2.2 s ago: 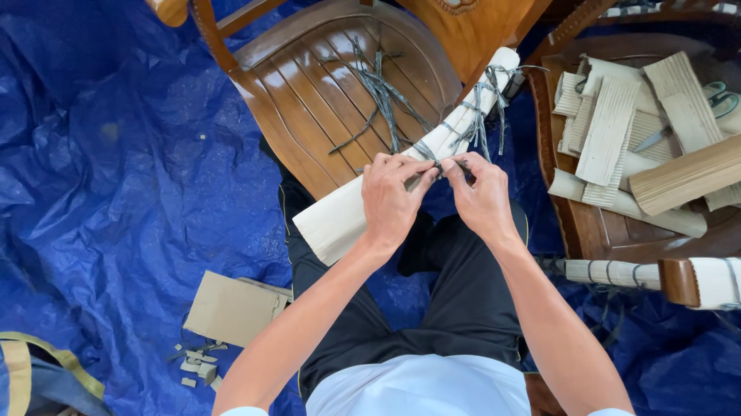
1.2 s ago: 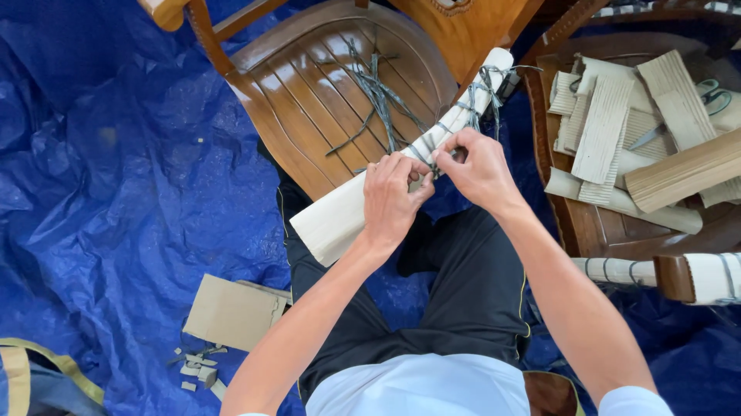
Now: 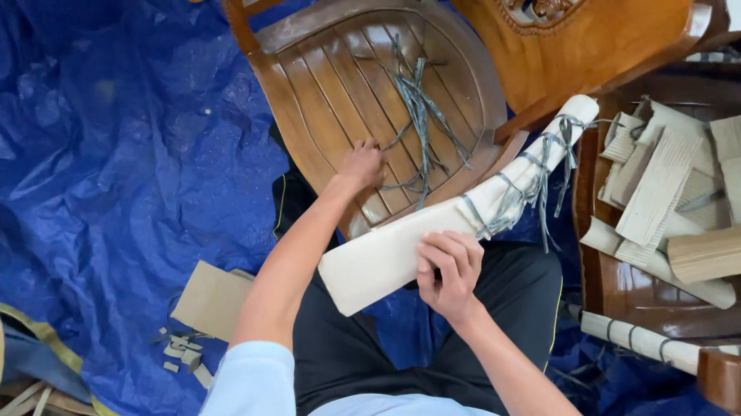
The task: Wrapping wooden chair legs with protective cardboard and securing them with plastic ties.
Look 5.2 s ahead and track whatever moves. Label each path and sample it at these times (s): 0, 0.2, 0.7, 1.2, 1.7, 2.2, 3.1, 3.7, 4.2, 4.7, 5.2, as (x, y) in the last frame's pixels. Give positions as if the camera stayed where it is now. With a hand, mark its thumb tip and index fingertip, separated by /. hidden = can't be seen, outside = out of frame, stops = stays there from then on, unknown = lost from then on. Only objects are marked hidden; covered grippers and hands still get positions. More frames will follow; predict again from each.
grey plastic tie: (391, 143) (394, 146) (412, 55) (521, 272) (449, 258) (447, 233) (439, 182) (443, 208) (451, 204) (454, 214) (454, 226)
left hand: (382, 176)/(384, 165) (375, 166)/(375, 162) (383, 81)/(386, 72) (458, 227)/(470, 192) (450, 233)/(434, 184) (451, 234)/(436, 189) (441, 172)/(441, 169) (446, 204)/(448, 192) (457, 212)/(445, 205) (451, 218)/(444, 212) (458, 254)/(464, 247)
right hand: (420, 254)/(421, 246) (421, 253)/(422, 244) (447, 254)/(466, 238) (519, 267)/(500, 267) (455, 239)/(442, 237) (452, 203)/(447, 201) (450, 219)/(439, 226) (459, 219)/(457, 223) (464, 178)/(470, 183) (455, 222)/(459, 218) (459, 227)/(462, 215)

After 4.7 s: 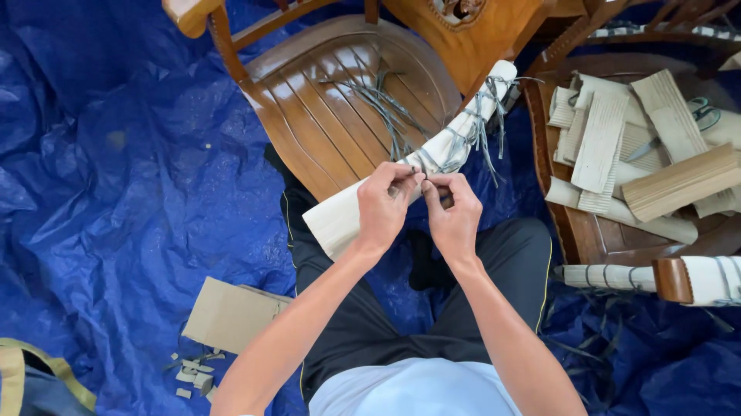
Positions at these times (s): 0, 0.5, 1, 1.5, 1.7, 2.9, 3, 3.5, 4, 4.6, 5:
grey plastic tie: (420, 171) (422, 181) (432, 187) (423, 191) (424, 195) (422, 193) (425, 195) (425, 192) (428, 194) (419, 184) (424, 185)
left hand: (419, 177)/(412, 172) (429, 205)/(431, 196) (431, 190)/(437, 180) (418, 176)/(413, 177) (426, 174)/(413, 179) (407, 162)/(400, 163) (411, 179)/(409, 175) (419, 198)/(423, 187) (420, 199)/(431, 185) (406, 184)/(406, 176) (424, 191)/(423, 183)
right hand: (425, 182)/(428, 178) (430, 189)/(431, 176) (431, 188)/(423, 191) (428, 194)/(426, 186) (433, 192)/(427, 184) (431, 211)/(430, 210) (436, 209)/(438, 209) (425, 199)/(430, 187) (420, 194)/(425, 187) (430, 190)/(425, 187) (422, 186)/(420, 178)

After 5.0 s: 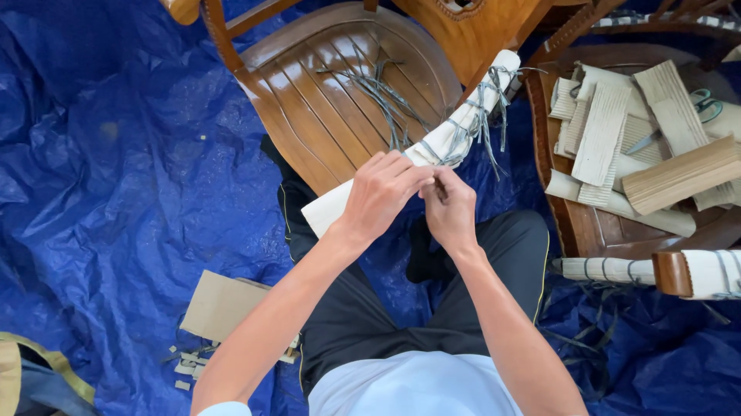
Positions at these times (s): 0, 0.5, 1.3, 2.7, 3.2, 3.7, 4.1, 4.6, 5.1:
grey plastic tie: (426, 180) (426, 172) (419, 179) (417, 186) (414, 189) (410, 185) stops
left hand: (426, 186)/(425, 178) (407, 166)/(427, 148) (422, 183)/(410, 159) (415, 179)/(417, 173) (411, 173)/(409, 165) (356, 144)/(362, 130) (380, 136)/(381, 121) (399, 116)/(399, 108) (380, 88)/(374, 68)
right hand: (423, 181)/(422, 174) (424, 178)/(420, 175) (425, 183)/(432, 175) (427, 181)/(432, 177) (422, 196)/(426, 197) (499, 232)/(501, 226) (509, 240)/(516, 229) (518, 241)/(522, 232) (511, 244)/(515, 235)

